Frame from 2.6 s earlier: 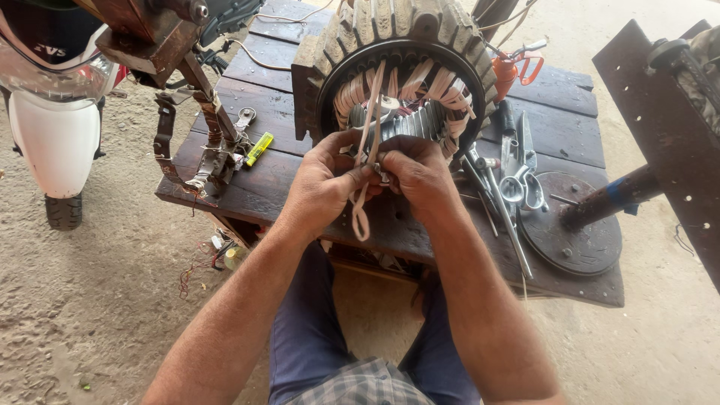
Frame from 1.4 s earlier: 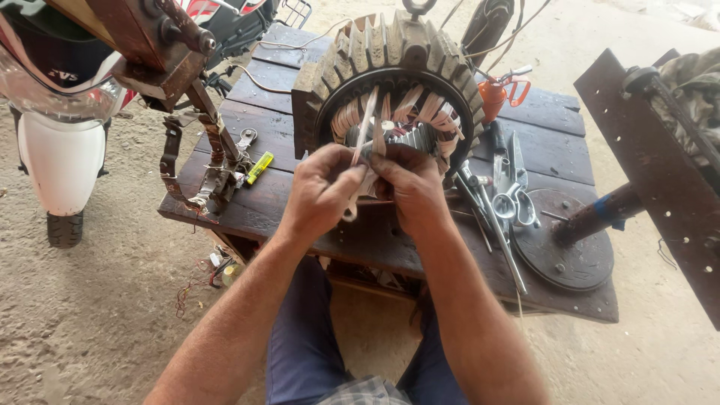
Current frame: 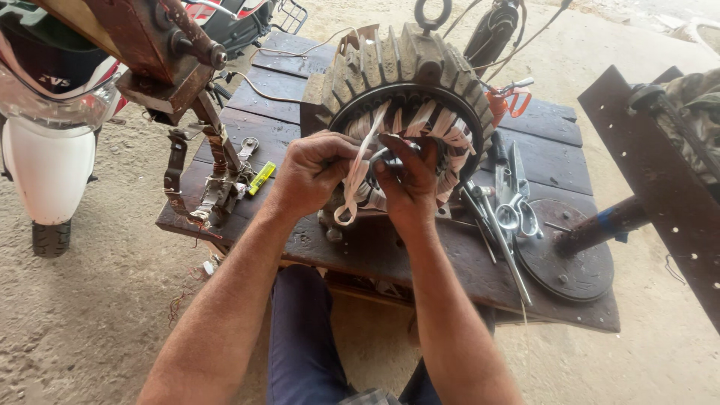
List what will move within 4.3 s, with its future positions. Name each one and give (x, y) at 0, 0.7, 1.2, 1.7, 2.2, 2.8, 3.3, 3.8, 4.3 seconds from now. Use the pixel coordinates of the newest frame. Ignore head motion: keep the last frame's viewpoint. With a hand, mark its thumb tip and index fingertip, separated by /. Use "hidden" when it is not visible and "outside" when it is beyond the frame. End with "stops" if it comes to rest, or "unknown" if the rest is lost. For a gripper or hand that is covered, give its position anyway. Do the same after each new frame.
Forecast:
white cotton binding tape: (359, 163) (359, 164) (367, 166) (371, 163) (379, 166) (458, 162) (463, 190) (452, 185) (460, 194)
left hand: (353, 160)/(362, 158) (354, 162)/(361, 159) (358, 174)/(363, 166) (370, 173)/(374, 165) (368, 170)/(371, 165) (409, 154)/(411, 139) (391, 127)/(359, 64) (395, 131)/(378, 72) (388, 107)/(389, 96)
right hand: (379, 167)/(383, 144) (403, 147)/(403, 150) (397, 153)/(400, 158) (389, 183)/(401, 156) (397, 198)/(403, 180) (516, 216)/(493, 233) (529, 265)/(502, 281) (521, 236)/(502, 259) (510, 256)/(496, 280)

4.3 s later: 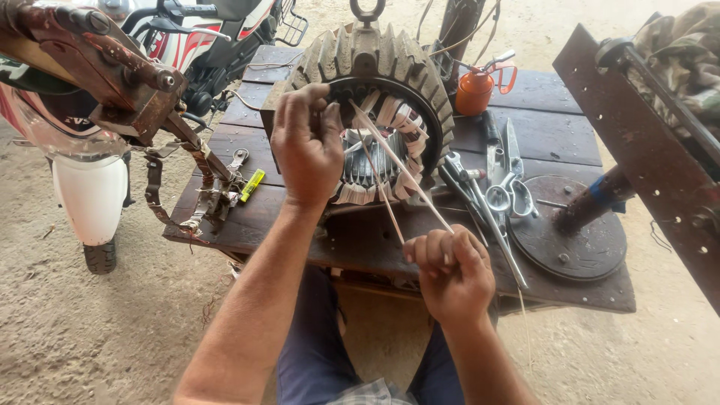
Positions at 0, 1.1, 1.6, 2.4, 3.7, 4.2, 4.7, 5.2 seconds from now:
white cotton binding tape: (407, 178) (377, 135) (377, 135) (377, 135) (419, 104) (417, 106) (415, 103) (409, 107)
small steel-handled mallet with red tip: (496, 228) (447, 161) (365, 146) (351, 88) (386, 172) (395, 192) (373, 204) (356, 215)
left hand: (330, 101)/(327, 91) (387, 174)/(389, 170) (377, 180)/(384, 172) (374, 179)/(381, 173) (388, 22)/(397, 21) (384, 22)/(391, 27) (382, 20)/(392, 23) (379, 22)/(381, 35)
right hand: (468, 235)/(458, 261) (475, 205)/(471, 185) (408, 147)/(387, 130) (401, 111)/(400, 88) (429, 180)/(445, 185) (428, 200)/(439, 205) (417, 196)/(418, 198) (408, 206)/(404, 199)

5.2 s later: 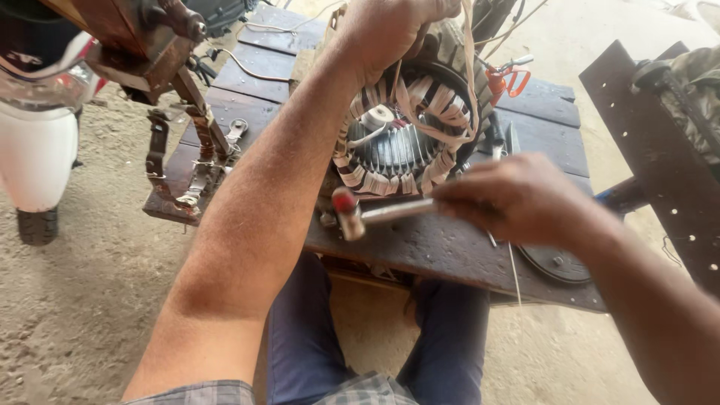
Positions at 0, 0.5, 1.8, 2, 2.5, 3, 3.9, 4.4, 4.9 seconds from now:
white cotton binding tape: (459, 101) (466, 60) (411, 181) (401, 183) (351, 177) (367, 156) (362, 156) stops
small steel-handled mallet with red tip: (399, 209) (428, 139) (500, 229) stops
left hand: (450, 4)/(445, 20) (449, 5)/(438, 27) (386, 252)/(383, 243) (391, 283)/(388, 272) (317, 261)/(319, 268) (385, 150)/(380, 142) (369, 146)/(374, 139) (363, 147)/(368, 142) (363, 148)/(368, 141)
right hand: (450, 204)/(441, 195) (481, 143)/(490, 137) (419, 235)/(422, 227) (399, 189)/(387, 187) (376, 161)/(365, 169) (372, 173)/(386, 179) (405, 126)/(405, 117) (402, 118)/(398, 123) (402, 109)/(395, 110)

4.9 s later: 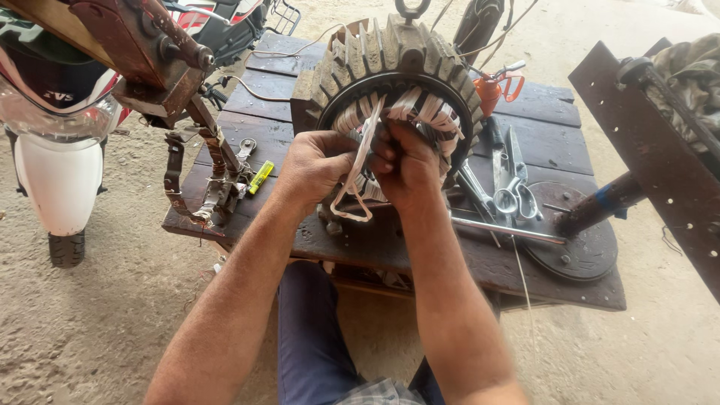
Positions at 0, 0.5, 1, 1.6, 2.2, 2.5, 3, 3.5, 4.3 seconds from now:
white cotton binding tape: (359, 163) (364, 157) (387, 148) (478, 143) (468, 163) (472, 177) (436, 193) (446, 205) (555, 219)
left hand: (361, 157)/(366, 150) (361, 157)/(362, 152) (373, 164)/(382, 150) (392, 169)/(413, 145) (388, 121)/(404, 88) (382, 110)/(389, 101) (356, 130)/(372, 114) (392, 117)/(389, 137) (400, 204)/(421, 197)
right hand: (396, 119)/(390, 120) (418, 156)/(412, 158) (395, 137)/(388, 140) (536, 193)/(508, 230) (492, 242)/(469, 273) (495, 259)/(475, 287) (497, 299)/(464, 323) (480, 296)/(448, 314) (586, 265)/(532, 288)

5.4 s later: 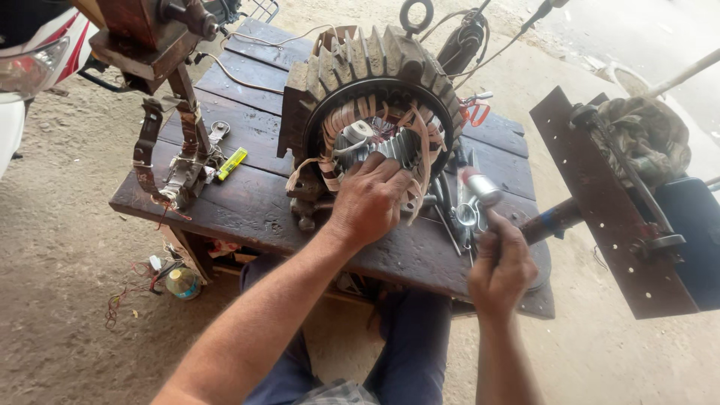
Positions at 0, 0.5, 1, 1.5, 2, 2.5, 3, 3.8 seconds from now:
white cotton binding tape: (425, 158) (425, 158) (425, 158) (450, 152) (447, 112) (431, 119) (434, 123) (433, 127)
small steel-handled mallet with red tip: (487, 205) (419, 128) (436, 133) (429, 225) (385, 191) (399, 214) (405, 166) (400, 222)
left hand: (396, 182)/(405, 178) (392, 185)/(400, 177) (395, 190)/(400, 185) (465, 105)/(455, 107) (450, 64)/(452, 71) (456, 68)/(456, 77) (459, 66)/(459, 70) (455, 64)/(453, 73)
right hand: (487, 231)/(487, 221) (426, 155)/(434, 132) (441, 153)/(447, 140) (446, 250)/(451, 256) (416, 206)/(415, 210) (430, 205)/(417, 208) (412, 197)/(408, 194) (409, 223)/(409, 220)

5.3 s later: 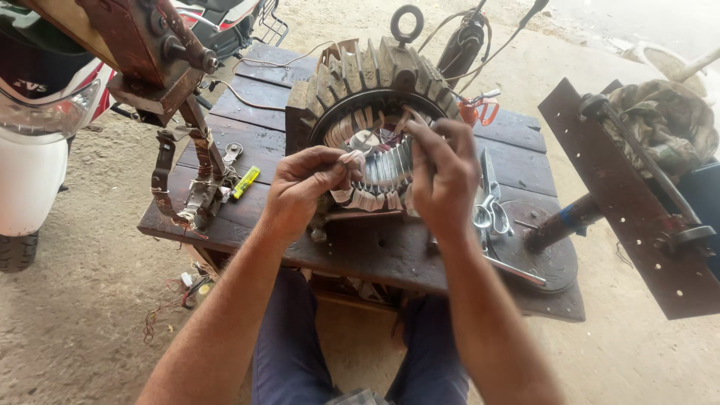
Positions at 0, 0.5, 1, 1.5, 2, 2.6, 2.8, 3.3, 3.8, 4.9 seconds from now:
white cotton binding tape: (382, 152) (374, 165) (400, 177) (426, 136) (312, 148) (323, 148) (325, 146) (380, 139) (382, 149) (401, 190)
left hand: (341, 166)/(353, 162) (354, 174)/(365, 167) (352, 157)/(367, 154) (347, 164)/(358, 164) (339, 163)/(348, 158) (341, 161)/(352, 156) (344, 165)/(353, 159) (346, 166)/(356, 163) (360, 188)/(371, 181) (364, 227)/(385, 230)
right hand: (417, 140)/(417, 120) (416, 115)/(424, 123) (419, 151)/(447, 157) (469, 132)/(444, 123) (407, 110)/(408, 114) (435, 116)/(429, 124) (416, 136)/(422, 135) (398, 251)/(416, 245) (396, 224)/(409, 198) (371, 203)/(369, 196)

